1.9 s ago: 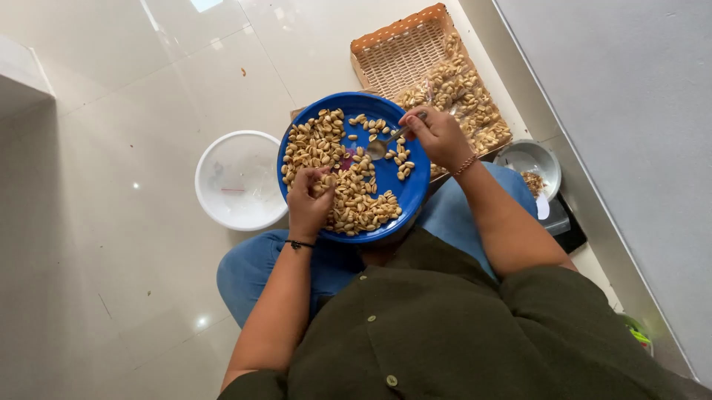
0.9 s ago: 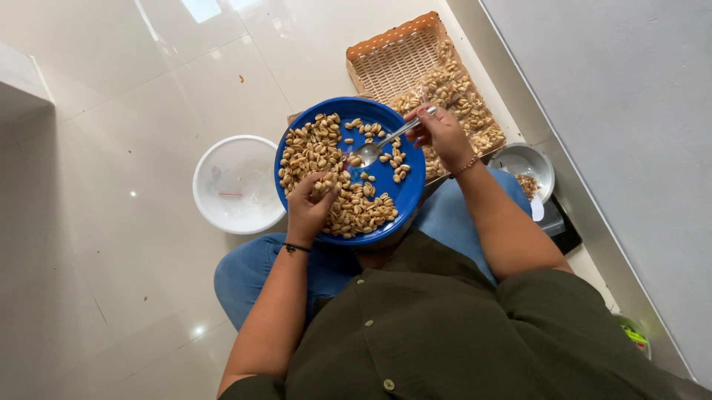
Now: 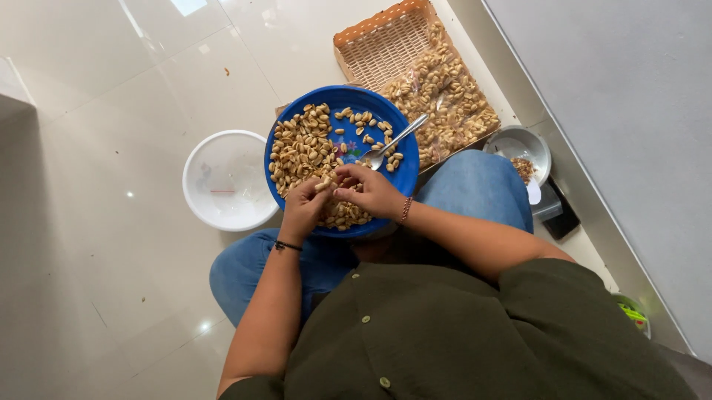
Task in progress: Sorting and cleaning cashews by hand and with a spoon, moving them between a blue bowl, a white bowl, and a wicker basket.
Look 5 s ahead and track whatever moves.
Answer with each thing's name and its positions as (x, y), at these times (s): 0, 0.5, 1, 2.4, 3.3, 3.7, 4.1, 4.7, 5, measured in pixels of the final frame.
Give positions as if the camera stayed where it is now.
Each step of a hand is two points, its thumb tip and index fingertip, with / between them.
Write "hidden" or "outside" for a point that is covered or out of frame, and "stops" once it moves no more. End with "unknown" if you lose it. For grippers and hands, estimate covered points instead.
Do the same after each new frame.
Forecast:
small clear plastic nut bag: (328, 186) (333, 191) (330, 184) (336, 188) (439, 11) (440, 23) (443, 31) (436, 30) (438, 28)
left hand: (330, 188)/(332, 193) (323, 187)/(336, 188) (331, 194)/(333, 172) (350, 199)/(341, 170) (311, 166)/(310, 159) stops
right hand: (337, 191)/(331, 173) (338, 186)/(334, 167) (340, 183)/(337, 173) (342, 183)/(345, 179) (448, 5)/(450, 8) (450, 19)/(449, 22) (451, 13)/(460, 21) (435, 43)/(442, 39) (438, 45)/(443, 47)

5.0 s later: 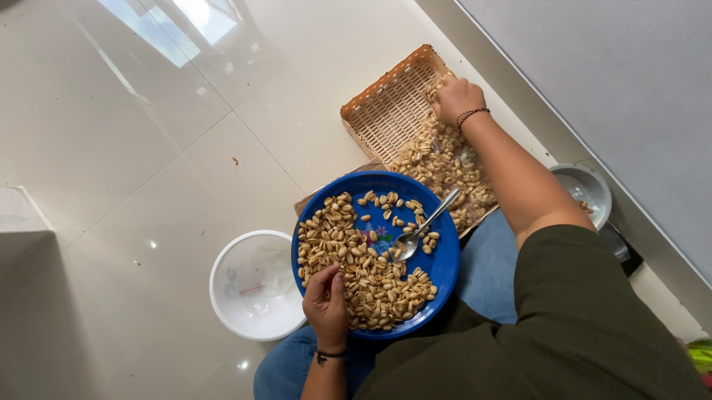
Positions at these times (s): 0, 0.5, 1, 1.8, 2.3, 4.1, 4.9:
small clear plastic nut bag: (437, 89) (440, 90) (440, 88) (434, 112) stops
small clear plastic nut bag: hidden hidden hidden hidden hidden (245, 287) (350, 284)
left hand: (341, 277)/(338, 266) (343, 276)/(339, 265) (342, 279)/(338, 267) (283, 285)/(281, 280) (270, 281)/(257, 268) (243, 282)/(250, 294) (347, 289)/(350, 290)
right hand: (440, 105)/(445, 105) (452, 109)/(445, 111) (450, 97)/(454, 104) outside unknown

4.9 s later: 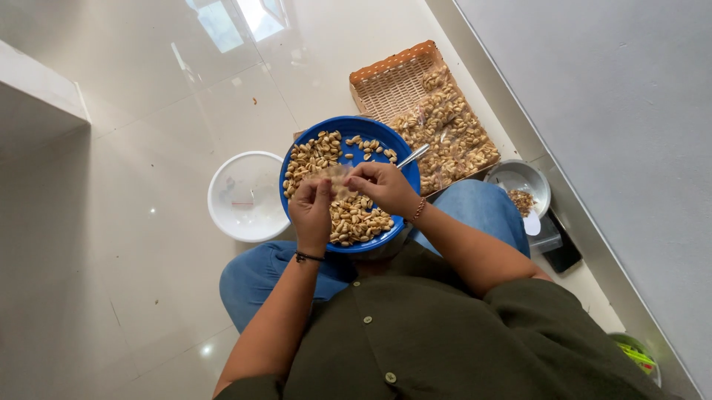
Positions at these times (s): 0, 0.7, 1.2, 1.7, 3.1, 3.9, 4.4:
metal spoon: (403, 163) (403, 163) (403, 163) (403, 163) (403, 163) (390, 164) (375, 171)
small clear plastic nut bag: (333, 180) (345, 186) (343, 198) (346, 205) (348, 209) (312, 205) (313, 206)
left hand: (329, 179)/(331, 183) (339, 192)/(343, 192) (345, 203)/(338, 179) (353, 209)/(343, 186) (351, 210)/(346, 204) (325, 198)/(312, 198) (329, 201)/(313, 198)
right hand: (351, 180)/(347, 183) (348, 194)/(357, 195) (357, 189)/(350, 191) (354, 199)/(348, 201) (361, 209)/(345, 215) (403, 153)/(401, 148) (385, 159)/(376, 164)

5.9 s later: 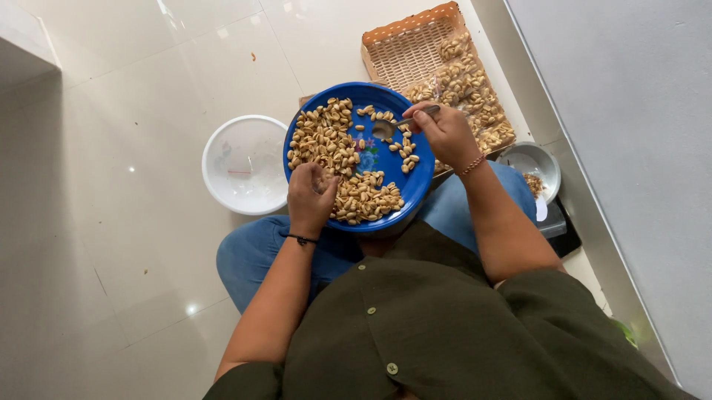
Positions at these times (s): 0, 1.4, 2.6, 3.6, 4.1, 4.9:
metal spoon: (403, 122) (358, 165) (368, 156) (400, 143) (398, 145) (376, 152)
left hand: (336, 179)/(321, 177) (336, 182)/(324, 171) (344, 182)/(323, 164) (337, 181)/(328, 158) (345, 186)/(332, 170) (329, 176)/(318, 155)
right hand: (415, 112)/(404, 118) (368, 165)/(357, 161) (387, 149)/(372, 152) (424, 124)/(429, 112) (397, 133)/(397, 110) (386, 141)/(381, 144)

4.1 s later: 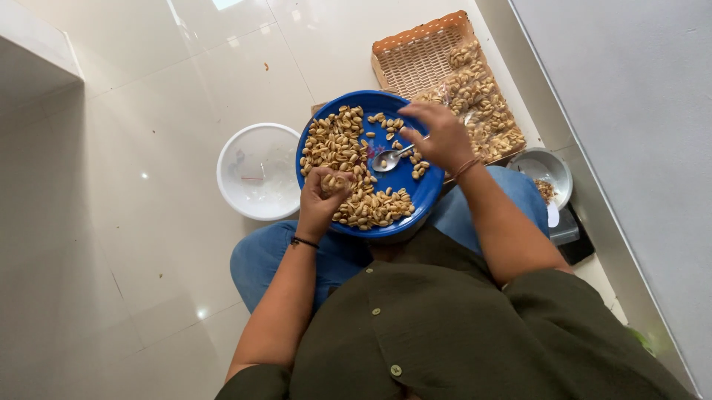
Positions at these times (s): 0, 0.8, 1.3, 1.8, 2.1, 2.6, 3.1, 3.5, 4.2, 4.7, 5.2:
metal spoon: (404, 149) (382, 156) (396, 148) (397, 146) (410, 144) (413, 161) (414, 174) (425, 175) stops
small clear plastic nut bag: (333, 183) (325, 176) (338, 179) (341, 181) (339, 179) (338, 186) (342, 190) (352, 194) (357, 194) (356, 187) (361, 173)
left hand: (352, 189)/(339, 173) (336, 179)/(325, 158) (348, 184)/(339, 164) (353, 188)/(342, 169) (346, 183)/(338, 170) (344, 182)/(341, 173) (343, 183)/(347, 183) (348, 187)/(352, 186) (367, 203)/(364, 188) (364, 191)/(362, 186) (354, 172)/(357, 169)
right hand: (403, 137)/(403, 115) (392, 145)/(387, 148) (416, 126)/(407, 136) (418, 122)/(409, 133) (427, 121)/(423, 130) (441, 153)/(449, 151) (407, 166)/(407, 160) (362, 182)/(361, 187) (364, 185)/(371, 187) (363, 188)/(364, 177) (366, 174)/(365, 163)

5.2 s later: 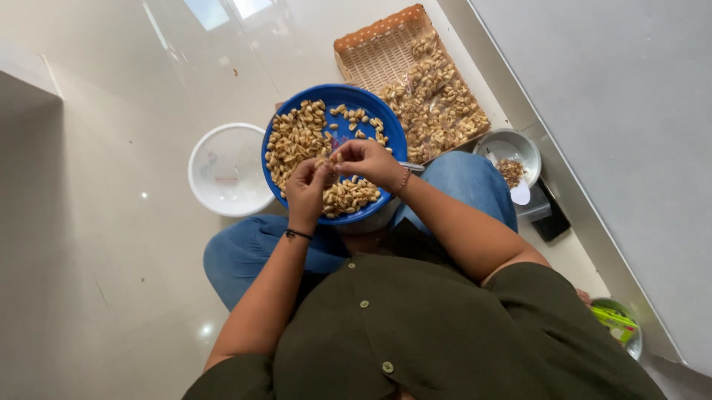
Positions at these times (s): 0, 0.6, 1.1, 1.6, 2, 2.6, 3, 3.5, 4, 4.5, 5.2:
small clear plastic nut bag: (330, 166) (330, 163) (329, 167) (338, 169) (339, 166) (425, 23) (416, 22) (423, 30) stops
left hand: (323, 165)/(326, 162) (328, 160)/(331, 155) (341, 169)/(332, 156) (349, 172)/(343, 165) (351, 175)/(343, 166) (252, 130)/(250, 122) (248, 124)/(248, 117) (250, 121)/(249, 114) (253, 122)/(253, 115) stops
right hand: (335, 167)/(333, 155) (334, 157)/(338, 155) (336, 163)/(331, 136) (337, 165)/(338, 152) (342, 161)/(347, 160) (436, 11)/(442, 21) (424, 11)/(425, 15) (432, 16)/(431, 13) (427, 24)/(428, 23) (421, 29)/(424, 24) (428, 25)/(432, 18)

